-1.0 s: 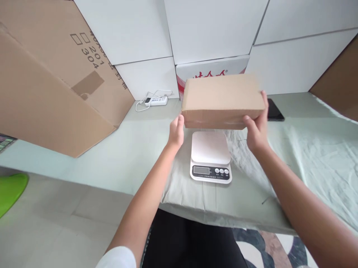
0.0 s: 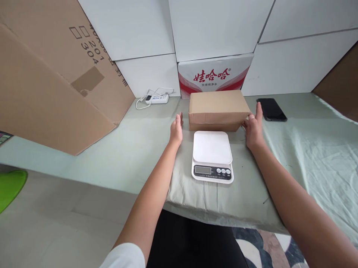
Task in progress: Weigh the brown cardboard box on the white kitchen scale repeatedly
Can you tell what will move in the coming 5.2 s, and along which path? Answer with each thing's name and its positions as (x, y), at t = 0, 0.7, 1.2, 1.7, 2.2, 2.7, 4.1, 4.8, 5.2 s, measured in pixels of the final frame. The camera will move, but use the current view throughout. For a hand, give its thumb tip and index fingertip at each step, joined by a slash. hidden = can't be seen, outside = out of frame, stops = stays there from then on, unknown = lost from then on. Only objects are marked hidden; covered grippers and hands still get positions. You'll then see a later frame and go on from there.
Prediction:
small brown cardboard box: (219, 110) (220, 106) (224, 127) (223, 130) (232, 118) (218, 110) (218, 111) (228, 121) (225, 131)
left hand: (177, 112)/(184, 111) (186, 115)/(194, 114) (177, 149)/(192, 140) (176, 147)/(188, 136) (174, 134)/(192, 122) (184, 114)/(192, 112) (187, 114)/(195, 114) (182, 141)/(190, 124) (180, 149)/(187, 132)

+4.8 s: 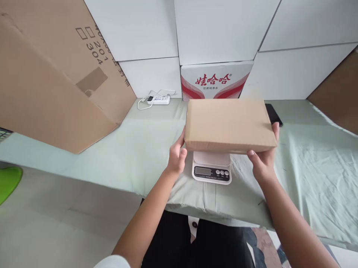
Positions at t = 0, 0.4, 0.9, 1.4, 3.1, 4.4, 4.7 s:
small brown cardboard box: (228, 126) (225, 135) (225, 134) (223, 132) (223, 104) (218, 111) (222, 121)
left hand: (185, 144)/(192, 127) (183, 151)/(189, 134) (183, 149)/(190, 133) (182, 147)/(188, 133) (184, 121)/(190, 111) (187, 117)/(192, 113) (180, 137)/(188, 126)
right hand: (244, 151)/(275, 121) (246, 154)/(267, 130) (248, 152)/(263, 129) (252, 155)/(264, 133) (248, 125)/(259, 104) (242, 122)/(248, 107) (249, 146)/(261, 122)

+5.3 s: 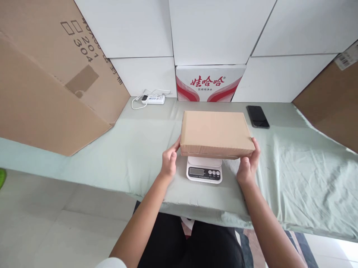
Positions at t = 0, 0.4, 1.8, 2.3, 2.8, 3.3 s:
small brown cardboard box: (216, 135) (216, 135) (209, 117) (210, 118) (214, 113) (215, 119)
left hand: (174, 150)/(184, 139) (174, 151)/(184, 141) (180, 122)/(186, 119) (179, 123)/(186, 119) (182, 128)/(188, 118) (179, 134)/(184, 122)
right hand: (243, 158)/(250, 139) (244, 159)/(254, 138) (229, 129)/(238, 113) (229, 130)/(236, 115) (232, 135)/(248, 112) (235, 138)/(250, 115)

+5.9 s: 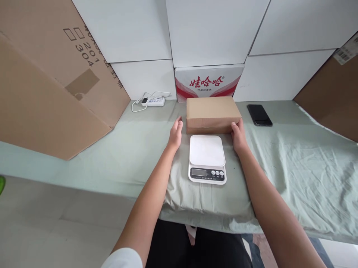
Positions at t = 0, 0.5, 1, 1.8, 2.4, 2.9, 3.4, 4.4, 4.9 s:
small brown cardboard box: (213, 115) (212, 114) (212, 114) (218, 110) (217, 134) (217, 135) (220, 119) (210, 114) (210, 114)
left hand: (182, 119)/(183, 116) (185, 120)/(189, 117) (184, 120)/(190, 117) (186, 124)/(190, 114) (178, 155)/(182, 137) (178, 153)/(185, 137) (176, 140)/(185, 125) (181, 122)/(187, 118) (178, 121)/(182, 117)
right hand: (230, 124)/(230, 114) (228, 124)/(230, 113) (230, 124)/(231, 112) (234, 126)/(241, 109) (239, 153)/(254, 134) (243, 154)/(254, 134) unknown

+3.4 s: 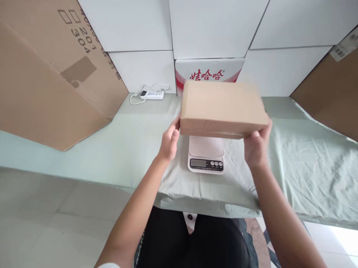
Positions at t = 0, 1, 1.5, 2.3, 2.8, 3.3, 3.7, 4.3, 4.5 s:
small brown cardboard box: (222, 109) (210, 108) (210, 108) (216, 105) (219, 116) (215, 124) (216, 125) (220, 98) (217, 104)
left hand: (177, 129)/(186, 116) (182, 114)/(187, 112) (178, 113)/(182, 110) (179, 121)/(184, 117) (175, 134)/(184, 122) (177, 141)/(182, 129) (178, 141)/(183, 129) (183, 115)/(187, 106) (186, 113)/(190, 108)

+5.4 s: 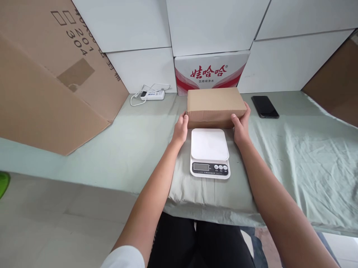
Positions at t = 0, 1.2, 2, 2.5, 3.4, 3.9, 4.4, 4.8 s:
small brown cardboard box: (215, 108) (216, 104) (220, 125) (222, 123) (214, 108) (214, 108) (215, 104) (222, 121)
left hand: (185, 113)/(188, 111) (183, 112)/(191, 108) (175, 144)/(184, 131) (175, 141)/(186, 128) (185, 113)/(191, 111) (182, 113)/(186, 110) (188, 114)/(190, 110) (180, 142)/(187, 124)
right hand: (230, 117)/(241, 101) (231, 115)/(237, 98) (246, 144)/(265, 119) (253, 141)/(266, 115) (234, 114)/(241, 99) (234, 114)/(245, 98) (235, 114)/(243, 97) (247, 141)/(262, 113)

